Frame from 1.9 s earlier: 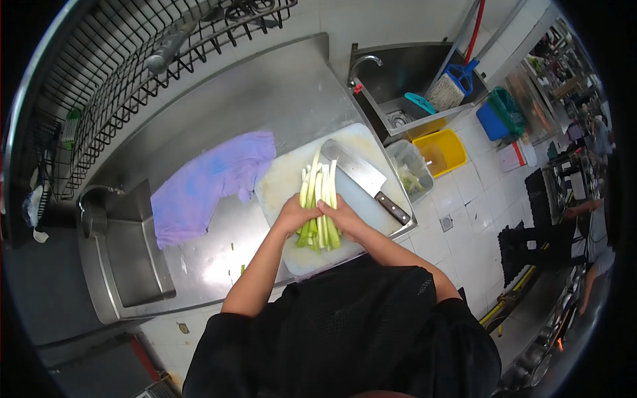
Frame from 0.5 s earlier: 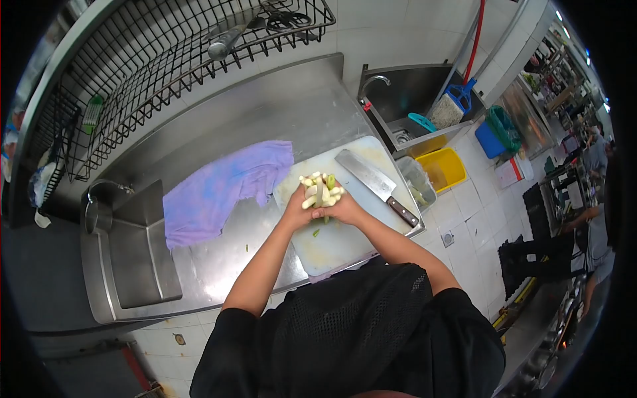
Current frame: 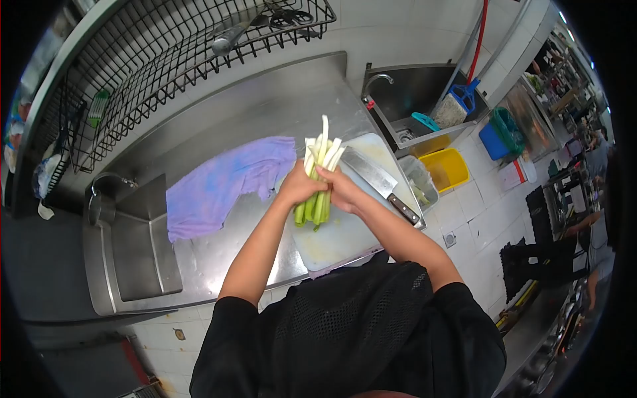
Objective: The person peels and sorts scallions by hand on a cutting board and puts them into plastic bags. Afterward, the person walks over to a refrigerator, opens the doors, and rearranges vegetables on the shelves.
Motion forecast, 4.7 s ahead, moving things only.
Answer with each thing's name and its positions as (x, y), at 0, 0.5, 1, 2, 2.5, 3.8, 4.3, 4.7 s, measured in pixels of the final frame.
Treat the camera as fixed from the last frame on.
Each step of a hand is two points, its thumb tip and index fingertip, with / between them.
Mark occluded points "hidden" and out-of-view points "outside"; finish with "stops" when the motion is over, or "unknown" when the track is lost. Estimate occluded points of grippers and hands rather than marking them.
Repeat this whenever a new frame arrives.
bunch of trimmed scallions: (317, 179) (326, 193) (351, 195) hidden hidden hidden hidden hidden
left hand: (324, 184)/(322, 163) (326, 188)/(305, 174) (441, 205)/(438, 202) (480, 173)/(472, 172) (509, 149)/(504, 149) (450, 54)/(449, 55) (465, 40)/(462, 41) (465, 39)/(462, 39)
right hand: (316, 166)/(312, 158) (334, 183)/(329, 182) (438, 230)/(434, 229) (495, 269)/(492, 269) (533, 182)/(534, 185) (498, 50)/(496, 50) (498, 90)/(498, 92) (489, 76)/(489, 78)

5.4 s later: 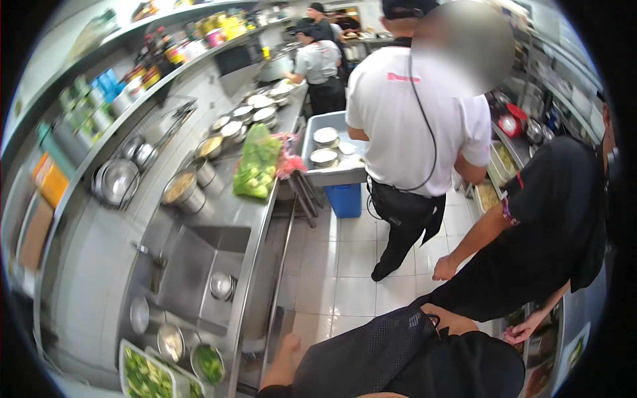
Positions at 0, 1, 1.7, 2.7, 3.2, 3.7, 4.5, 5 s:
left hand: (300, 338)/(299, 338) (332, 223)/(331, 224) (370, 146)/(371, 146) (359, 120)/(357, 123) (348, 117)/(351, 118) (334, 37)/(333, 37) (330, 40)/(329, 40) (320, 42)/(319, 43)
right hand: (427, 299)/(429, 300) (422, 217)/(422, 219) (439, 164)/(440, 168) (413, 111)/(415, 114) (373, 79)/(373, 81) (391, 89)/(392, 90) (349, 58)/(347, 59) (323, 45)/(321, 46)

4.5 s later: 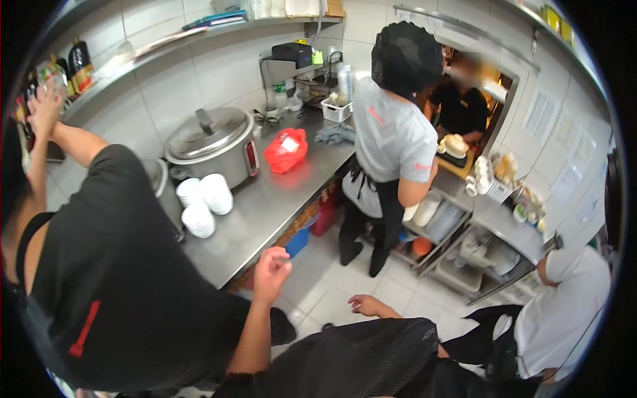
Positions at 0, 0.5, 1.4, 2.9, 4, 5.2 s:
clear plastic bag: hidden hidden hidden (232, 242) outside hidden
left hand: (290, 264)/(287, 253) (286, 192)/(284, 190) (237, 199)/(241, 198) (239, 254)/(243, 246) outside unknown
right hand: (353, 307)/(351, 299) (305, 201)/(301, 194) (298, 87)/(299, 85) (260, 244)/(256, 253) outside unknown

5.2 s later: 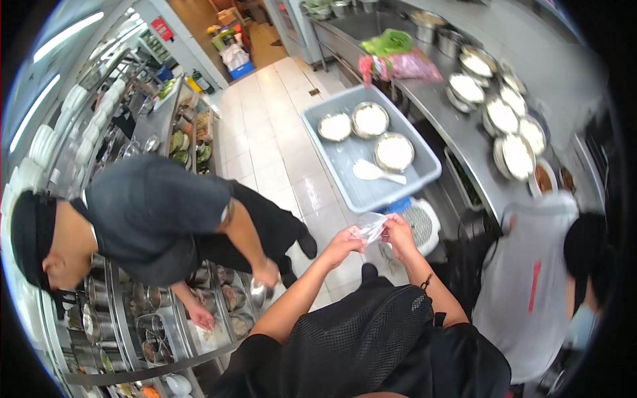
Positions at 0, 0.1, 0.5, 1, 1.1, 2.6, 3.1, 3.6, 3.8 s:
clear plastic bag: (370, 228) (357, 205) (318, 172) (283, 106) (274, 85) (167, 74) (144, 80) (157, 90) (153, 91)
left hand: (364, 238)/(363, 238) (346, 205)/(346, 207) (314, 165)/(316, 167) (273, 108)/(271, 107) (264, 87)/(263, 87) (167, 75)/(163, 76) (145, 82)/(142, 84) (157, 89)/(158, 91) (155, 91)/(154, 94)
right hand: (383, 220)/(380, 220) (370, 198)/(369, 198) (317, 168)/(322, 169) (290, 106)/(294, 105) (293, 93)/(296, 94) (272, 31)/(273, 32) (210, 46)/(211, 47) (195, 67)/(196, 67) (170, 76)/(172, 76)

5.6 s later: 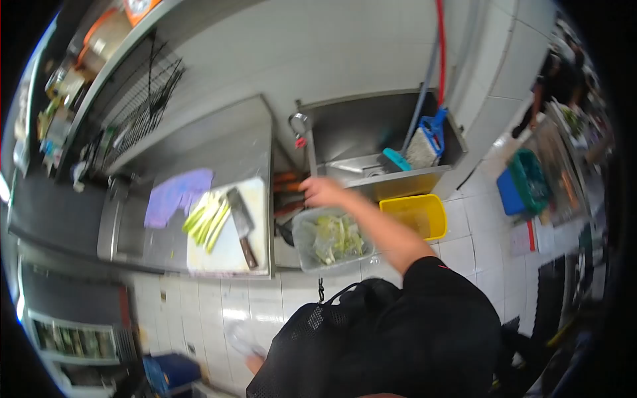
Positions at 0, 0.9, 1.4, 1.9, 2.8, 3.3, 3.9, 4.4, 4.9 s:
clear plastic bag: (242, 338) (129, 236) (171, 242) (174, 246) (151, 242) (168, 238) (170, 230) (174, 235) (151, 247)
left hand: (252, 350)/(247, 346) (132, 249)/(129, 239) (164, 238)/(159, 236) (170, 244)/(167, 239) (146, 241)/(143, 231) (163, 235)/(165, 229) (178, 241)/(176, 226) (179, 245)/(178, 241) (143, 234)/(142, 233)
right hand: (306, 201)/(300, 188) (221, 236)/(220, 234) (179, 254)/(181, 245) (188, 255)/(189, 243) (208, 234)/(205, 227) (184, 214)/(188, 209) (192, 255)/(194, 239) (182, 238)/(185, 237) (201, 232)/(203, 213)

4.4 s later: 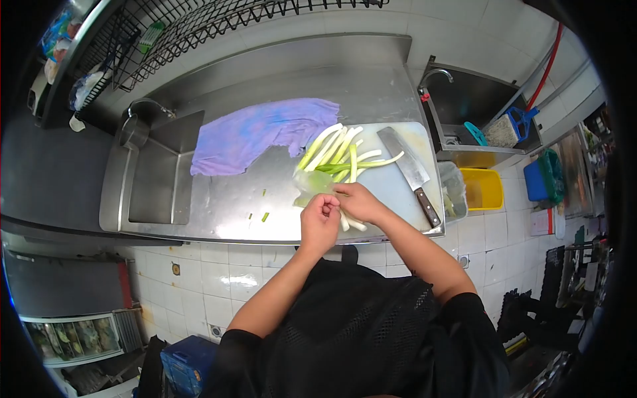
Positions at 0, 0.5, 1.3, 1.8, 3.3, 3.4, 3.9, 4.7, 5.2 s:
bunch of trimmed scallions: (333, 151) (333, 151) (333, 151) (333, 151) (333, 151) (333, 151) (334, 157) (357, 158) (441, 138)
clear plastic bag: (317, 189) (300, 213) (307, 202) (303, 198) (298, 199) (297, 198) (277, 192) (224, 172) (367, 169)
left hand: (334, 206)/(334, 200) (275, 189)/(274, 187) (325, 208)/(327, 202) (330, 212)/(333, 203) (327, 200)/(326, 197) (329, 198)/(329, 195) (251, 186)/(252, 183) (206, 169)/(206, 166) (348, 157)/(348, 155)
right hand: (334, 194)/(330, 192) (346, 185)/(350, 158) (379, 232)/(369, 218) (356, 224)/(344, 199) (353, 220)/(363, 184) (348, 215)/(363, 181) (346, 167)/(331, 140) (339, 174)/(339, 158) (437, 126)/(447, 97)

